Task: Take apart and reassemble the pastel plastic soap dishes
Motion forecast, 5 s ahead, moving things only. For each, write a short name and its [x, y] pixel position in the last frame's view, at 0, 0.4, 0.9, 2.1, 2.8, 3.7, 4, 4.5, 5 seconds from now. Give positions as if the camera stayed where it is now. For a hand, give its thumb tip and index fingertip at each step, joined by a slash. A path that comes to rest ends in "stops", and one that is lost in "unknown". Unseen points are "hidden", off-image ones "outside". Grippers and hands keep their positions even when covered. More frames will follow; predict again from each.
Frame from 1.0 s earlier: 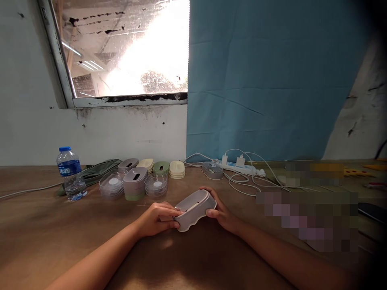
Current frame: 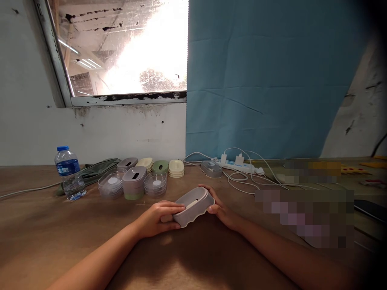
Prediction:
mauve slotted soap dish shell: [193, 207] [190, 208] [184, 199] [161, 163] stops
cream soap dish base: [193, 208] [191, 212] [192, 242] [194, 218] [198, 207] [179, 159] [174, 163] stops
clear soap dish lid with sticker: [212, 167] [212, 167] [212, 167] [212, 167] [212, 167] [212, 167] [212, 167] [209, 165] [202, 187]
mauve slotted soap dish shell: [212, 170] [212, 170] [212, 170] [212, 170] [212, 170] [212, 170] [212, 170] [208, 168] [201, 192]
left hand: [179, 232]/[187, 211] [178, 224]/[183, 213] [170, 202]/[176, 202] [166, 167]/[164, 167] [175, 181]/[178, 177] [159, 200]/[164, 200] stops
right hand: [209, 208]/[200, 187] [209, 204]/[198, 190] [207, 207]/[198, 188] [211, 211]/[204, 218] [218, 207]/[208, 209] [178, 166]/[179, 162] [175, 169]/[176, 165] [204, 174]/[207, 163] [210, 201]/[204, 189]

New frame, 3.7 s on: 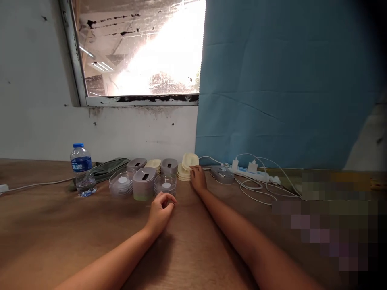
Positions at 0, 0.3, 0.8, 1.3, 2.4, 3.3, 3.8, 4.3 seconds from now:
clear soap dish lid with sticker: [223, 172] [223, 172] [220, 170] [213, 193] [201, 207] [213, 220] [172, 175] [167, 179]
mauve slotted soap dish shell: [223, 175] [223, 175] [219, 173] [213, 198] [207, 229] stops
left hand: [171, 204]/[176, 204] [169, 204]/[173, 203] [167, 202]/[171, 202] [169, 203]/[173, 204] [187, 237]/[185, 199] [186, 222]/[200, 218] [167, 197]/[176, 190] [160, 192]/[172, 181]
right hand: [188, 170]/[189, 166] [185, 172]/[186, 169] [215, 179]/[218, 168] [223, 209]/[217, 195] [221, 208]/[213, 198] [223, 204]/[216, 200] [229, 201]/[223, 208] [220, 226]/[214, 227]

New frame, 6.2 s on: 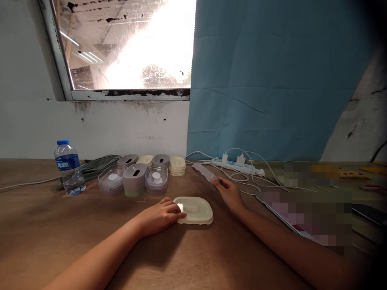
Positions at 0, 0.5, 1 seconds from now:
mauve slotted soap dish shell: [206, 172] [194, 140] [197, 189]
cream soap dish base: [193, 210] [185, 183] [182, 166]
left hand: [177, 219]/[187, 217] [188, 194]/[193, 191] [187, 163]/[186, 164]
right hand: [211, 179]/[209, 176] [196, 144]/[197, 142] [190, 209]/[191, 206]

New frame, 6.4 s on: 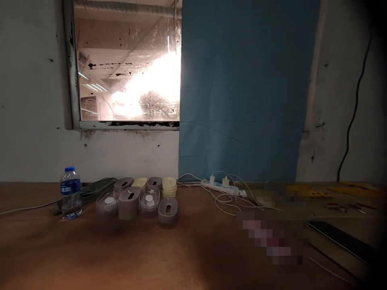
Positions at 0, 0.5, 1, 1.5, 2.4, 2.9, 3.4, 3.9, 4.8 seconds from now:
mauve slotted soap dish shell: [168, 210] [168, 210] [169, 211] [171, 221] [166, 220] [165, 208] [175, 226] [178, 238] [176, 239]
cream soap dish base: [169, 182] [169, 182] [169, 182] [168, 183] [178, 187] [183, 228] [177, 245] [177, 240] [176, 239]

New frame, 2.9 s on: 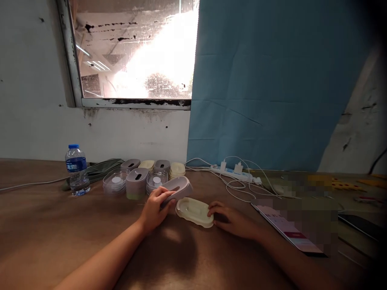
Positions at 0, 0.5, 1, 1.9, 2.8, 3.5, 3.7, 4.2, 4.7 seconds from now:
clear soap dish lid with sticker: [157, 180] [157, 180] [157, 180] [158, 177] [190, 204] [188, 215] [189, 216] [194, 210] [205, 195]
mauve slotted soap dish shell: [175, 190] [186, 209] [189, 221] [187, 222] [188, 223] [188, 224] [189, 224] [194, 217] [204, 200]
cream soap dish base: [195, 212] [189, 228] [189, 223] [187, 222] [188, 221] [188, 223] [189, 223] [194, 218] hidden
left hand: [174, 200]/[177, 193] [185, 222]/[190, 214] [187, 244]/[194, 227] [156, 189]/[160, 188] [171, 200]/[172, 195] [172, 208]/[173, 205] [173, 208]/[175, 204] [164, 198]/[168, 198] [159, 196]/[163, 195]
right hand: [215, 220]/[209, 219] [220, 218]/[209, 201] [209, 239]/[194, 217] [210, 238]/[196, 218] [208, 220]/[203, 202] [207, 238]/[196, 209] [207, 241]/[199, 213] [206, 236]/[202, 211] [209, 210]/[205, 192]

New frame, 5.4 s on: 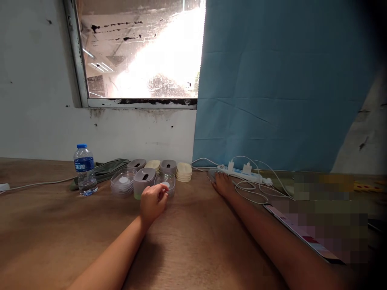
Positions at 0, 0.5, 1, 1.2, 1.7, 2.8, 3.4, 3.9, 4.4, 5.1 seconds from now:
cream soap dish base: [184, 168] [184, 168] [183, 167] [183, 167] [186, 168] [200, 229] [201, 230] [203, 234] [200, 226] [200, 226]
mauve slotted soap dish shell: [145, 178] [145, 178] [146, 175] [145, 176] [145, 177] [195, 211] [197, 219] [199, 225] stops
left hand: [164, 193]/[168, 192] [165, 194]/[169, 193] [152, 185]/[155, 180] [149, 187]/[151, 176] [148, 184]/[151, 179] [183, 220]/[191, 214] [184, 231]/[193, 227] [191, 248]/[191, 235] [186, 215]/[190, 212] [164, 191]/[165, 191]
right hand: [213, 181]/[214, 174] [206, 175]/[208, 171] [177, 177]/[178, 173] [178, 175]/[179, 172] [197, 178]/[195, 177] [218, 234]/[207, 202] [221, 239]/[206, 222] [228, 247]/[206, 225] [227, 249]/[206, 229] [224, 245]/[206, 230]

